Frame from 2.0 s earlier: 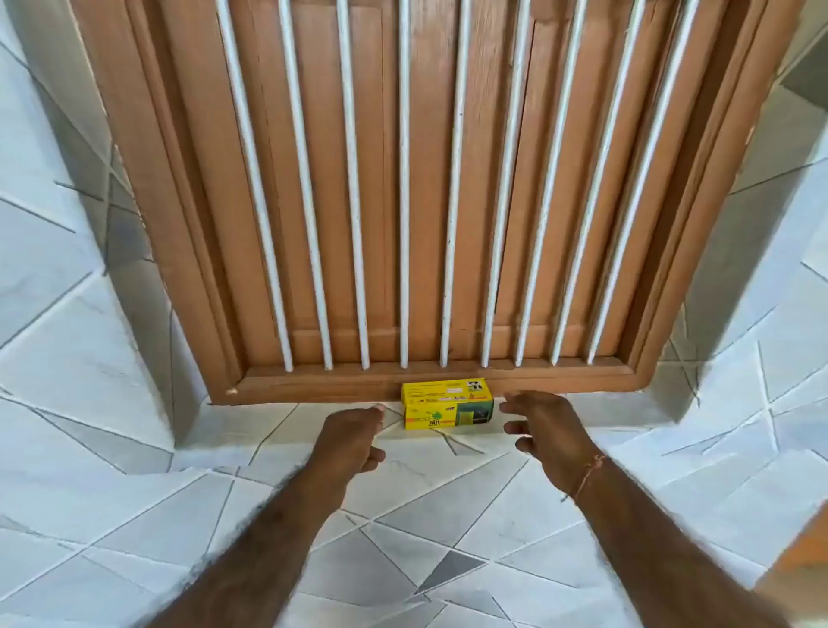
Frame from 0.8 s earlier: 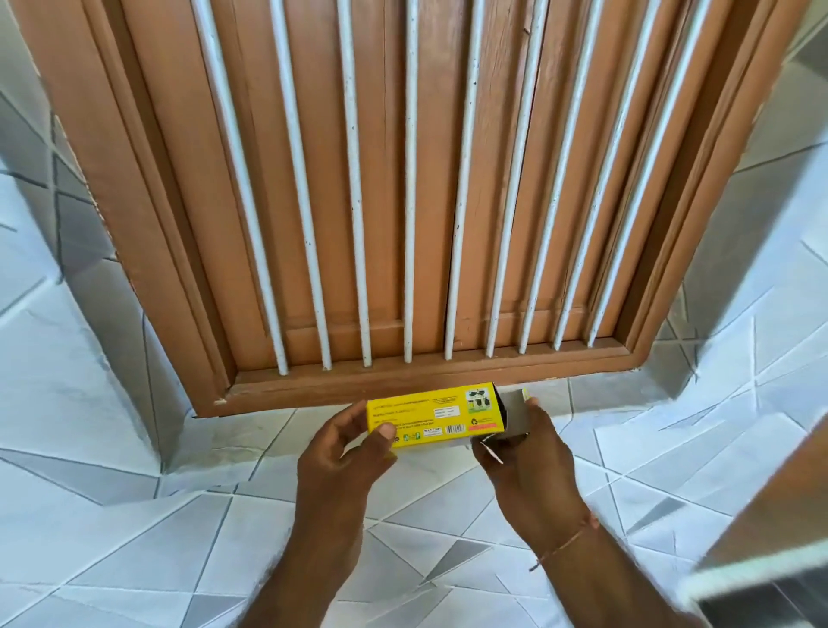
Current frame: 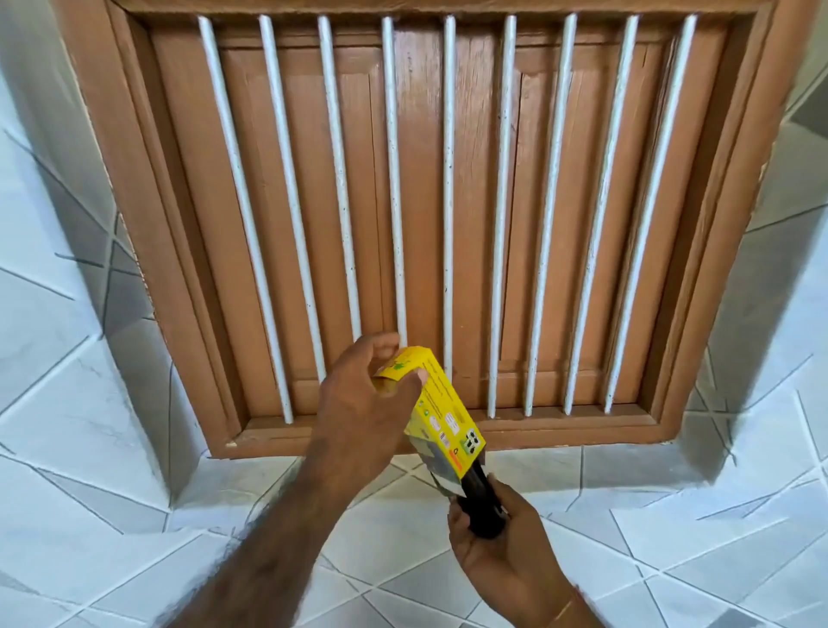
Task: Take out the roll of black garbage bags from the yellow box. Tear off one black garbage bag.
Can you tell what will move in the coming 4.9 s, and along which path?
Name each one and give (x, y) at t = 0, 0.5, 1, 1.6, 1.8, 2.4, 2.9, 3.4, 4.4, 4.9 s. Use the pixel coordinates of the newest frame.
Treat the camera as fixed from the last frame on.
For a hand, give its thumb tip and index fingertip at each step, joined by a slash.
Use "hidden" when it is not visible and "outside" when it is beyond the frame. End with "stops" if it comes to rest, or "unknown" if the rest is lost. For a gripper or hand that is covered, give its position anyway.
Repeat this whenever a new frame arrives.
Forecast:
yellow cardboard box: (435, 414) (362, 459) (306, 509) stops
roll of black garbage bags: (481, 502) (515, 479) (462, 524) (436, 512) (451, 526) (485, 579) (482, 563) (524, 556) (485, 552) (513, 538)
black garbage bag: hidden hidden hidden hidden (403, 499) (360, 548) (409, 607) (351, 560) (365, 621) (395, 561)
left hand: (418, 365)/(403, 334) (331, 441)/(330, 455) (462, 534)/(464, 505) (409, 485)/(421, 497) (383, 474)/(394, 489) (269, 479)/(261, 481) (427, 514)/(436, 537) (354, 483)/(346, 494) (404, 500)/(410, 496) (394, 495)/(389, 508)
right hand: (478, 474)/(452, 478) (541, 468)/(531, 472) (463, 486)/(464, 506) (437, 482)/(408, 485) (453, 470)/(415, 473) (451, 524)/(442, 522) (434, 521)/(415, 506) (488, 540)/(470, 519) (437, 527)/(425, 504) (475, 515)/(459, 496)

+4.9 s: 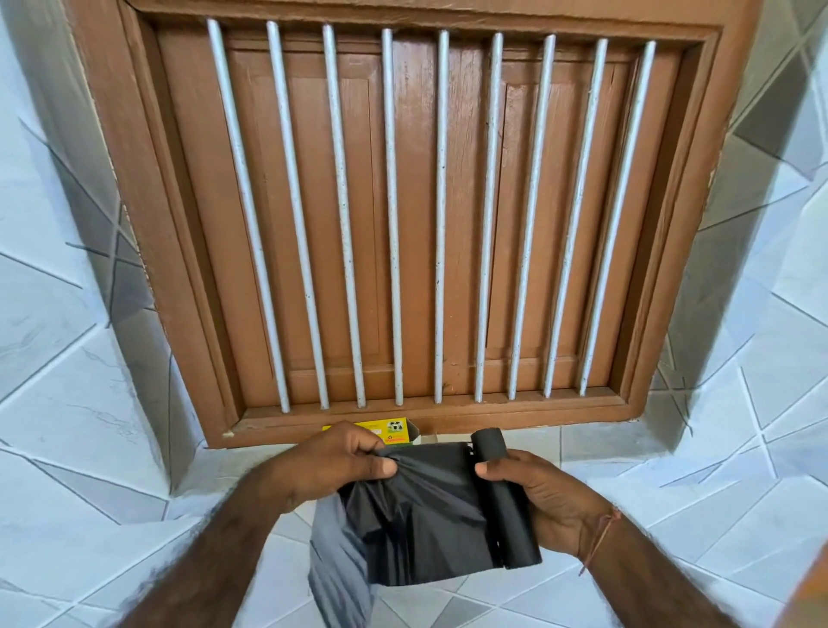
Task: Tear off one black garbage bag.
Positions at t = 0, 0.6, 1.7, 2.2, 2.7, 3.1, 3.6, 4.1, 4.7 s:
roll of black garbage bags: (506, 499) (475, 502) (466, 463) (457, 464) (476, 463) (486, 465) (468, 453) (534, 459) (490, 453)
black garbage bag: (401, 524) (386, 554) (421, 548) (417, 550) (404, 521) (396, 523) (406, 525) (378, 519) (339, 572)
left hand: (399, 465)/(394, 478) (433, 478)/(427, 485) (431, 453)/(428, 476) (423, 455)/(419, 477) (411, 440)/(416, 457) (410, 445)/(421, 461) (421, 440)/(438, 452) (374, 430)/(386, 449) (390, 472)/(388, 433)
right hand: (473, 479)/(456, 467) (439, 482)/(425, 461) (431, 424)/(427, 448) (422, 427)/(417, 448) (452, 393)/(448, 421) (449, 421)/(458, 425) (430, 436)/(445, 441) (510, 423)/(520, 425) (482, 440)/(484, 413)

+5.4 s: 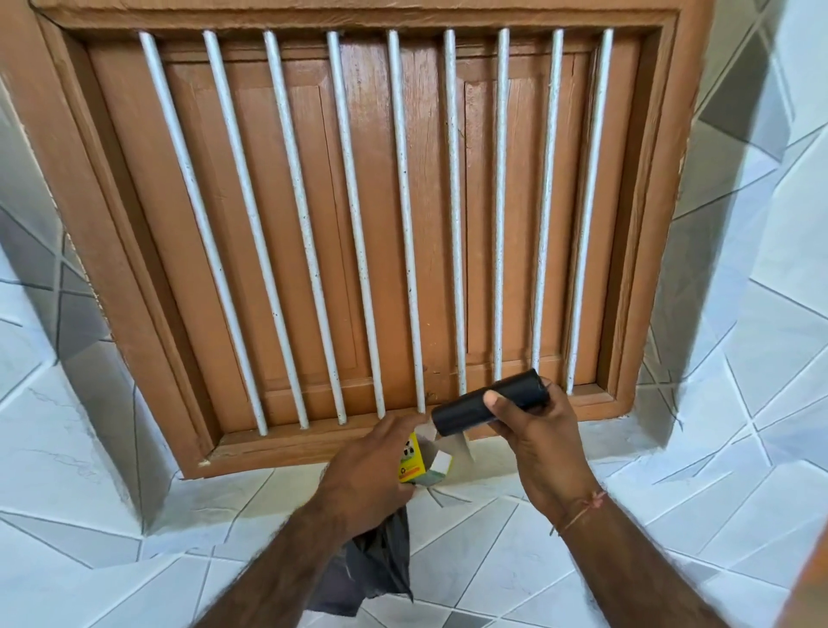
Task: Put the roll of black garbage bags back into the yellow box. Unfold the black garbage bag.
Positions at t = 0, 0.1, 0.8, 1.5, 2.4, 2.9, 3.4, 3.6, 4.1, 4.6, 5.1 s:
yellow cardboard box: (410, 460) (408, 456) (407, 451) (400, 456) (410, 447) (408, 434) (438, 451) stops
black garbage bag: (373, 559) (380, 559) (388, 564) (384, 564) (391, 566) (388, 549) (339, 490) (329, 485) (309, 454) outside outside
left hand: (423, 482)/(427, 412) (426, 478)/(419, 403) (434, 481)/(409, 392) (430, 476)/(419, 420) (432, 464)/(414, 393) (430, 444)/(413, 382) (319, 377)/(329, 386) (281, 365)/(295, 372) (217, 325)/(243, 332) (239, 565)/(210, 558) outside
right hand: (486, 397)/(507, 381) (471, 398)/(492, 381) (436, 438)/(451, 407) (428, 424)/(428, 435) (424, 435)/(423, 440) (417, 439)/(412, 426) (476, 429)/(477, 440) (455, 425)/(469, 428) (320, 609)/(319, 620) outside outside

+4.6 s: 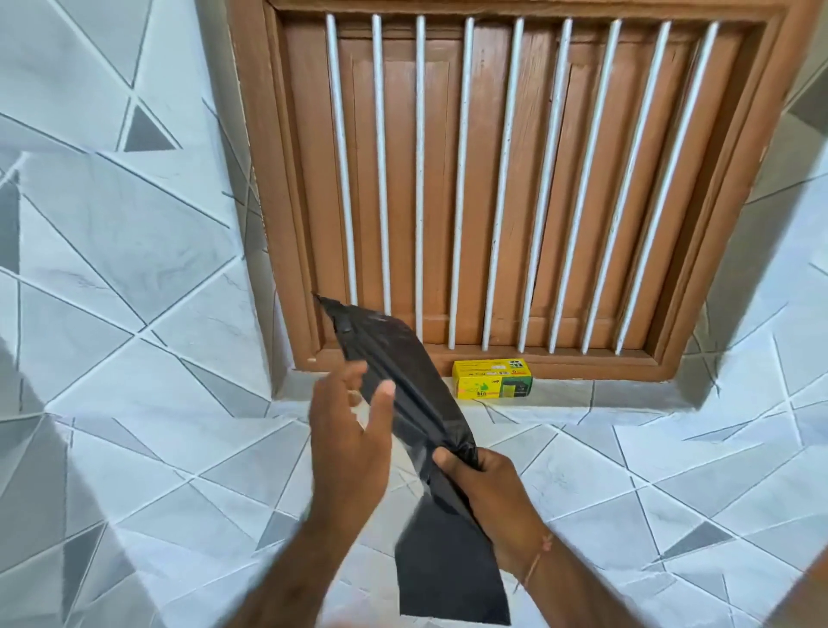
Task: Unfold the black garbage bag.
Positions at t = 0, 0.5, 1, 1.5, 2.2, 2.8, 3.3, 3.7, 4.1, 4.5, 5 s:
black garbage bag: (427, 447) (434, 574) outside outside outside outside outside outside outside outside outside
left hand: (390, 381)/(374, 372) (386, 597)/(404, 604) outside outside outside outside outside outside outside outside outside
right hand: (430, 453)/(434, 475) outside outside outside outside outside outside outside outside outside outside

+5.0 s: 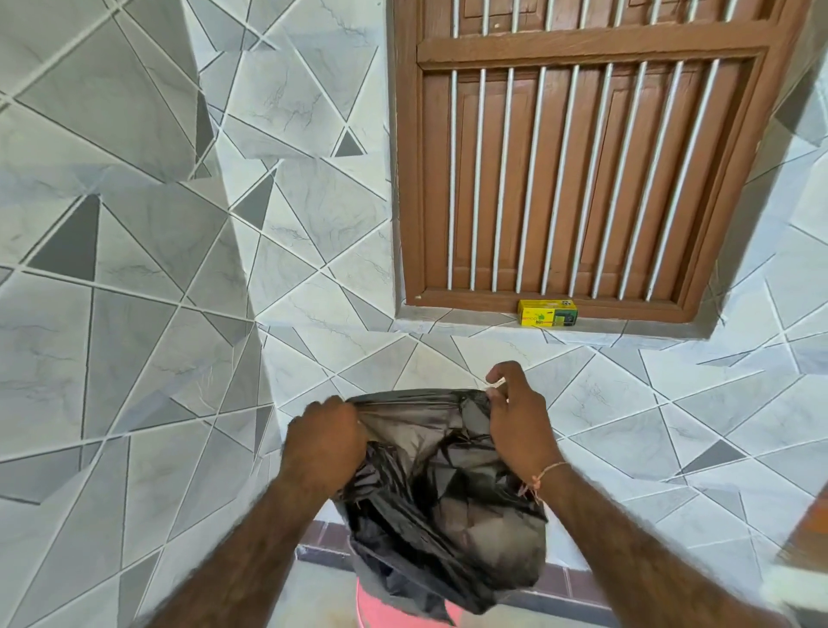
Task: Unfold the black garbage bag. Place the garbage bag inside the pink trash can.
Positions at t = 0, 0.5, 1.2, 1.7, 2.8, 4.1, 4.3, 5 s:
black garbage bag: (440, 492) (449, 494) (463, 420) (466, 546) (469, 562) (363, 458) (352, 469) (343, 471)
left hand: (355, 423)/(350, 422) (345, 480)/(347, 450) (354, 498)/(357, 477) (363, 489)/(355, 466) (380, 566)/(369, 542) (279, 494)/(277, 458) (275, 510)/(265, 481) (265, 473)/(260, 461)
right hand: (494, 390)/(486, 383) (544, 461)/(539, 450) (582, 475)/(595, 472) (585, 493)/(587, 490) (550, 539)/(550, 522) (432, 468)/(444, 461) (431, 495)/(443, 489) (414, 481)/(425, 473)

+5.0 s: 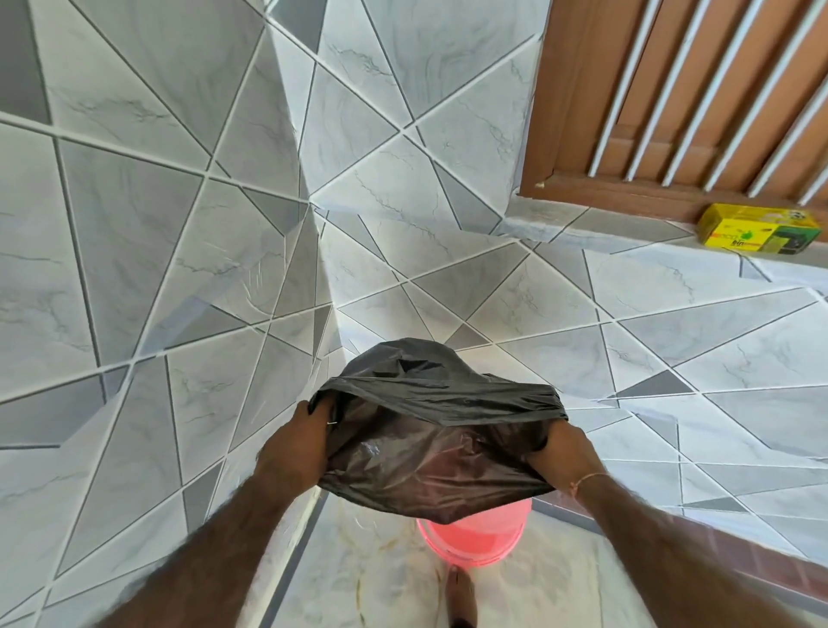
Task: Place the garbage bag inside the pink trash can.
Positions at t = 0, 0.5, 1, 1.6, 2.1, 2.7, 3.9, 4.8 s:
black garbage bag: (433, 430) (429, 427) (457, 453) (500, 446) (475, 474) (466, 497) (470, 493) (468, 503)
left hand: (336, 425)/(327, 405) (327, 449)/(350, 451) (392, 469)/(407, 485) (457, 465)/(462, 464) (440, 489)/(440, 472) (439, 514)/(433, 484) (418, 473)/(423, 457) (415, 478)/(427, 477)
right hand: (526, 454)/(537, 442) (514, 430)/(522, 412) (520, 474)/(515, 469) (533, 459)/(536, 438) (495, 496)/(506, 485) (489, 522)/(495, 519) (525, 482)/(525, 481) (531, 529)/(529, 517)

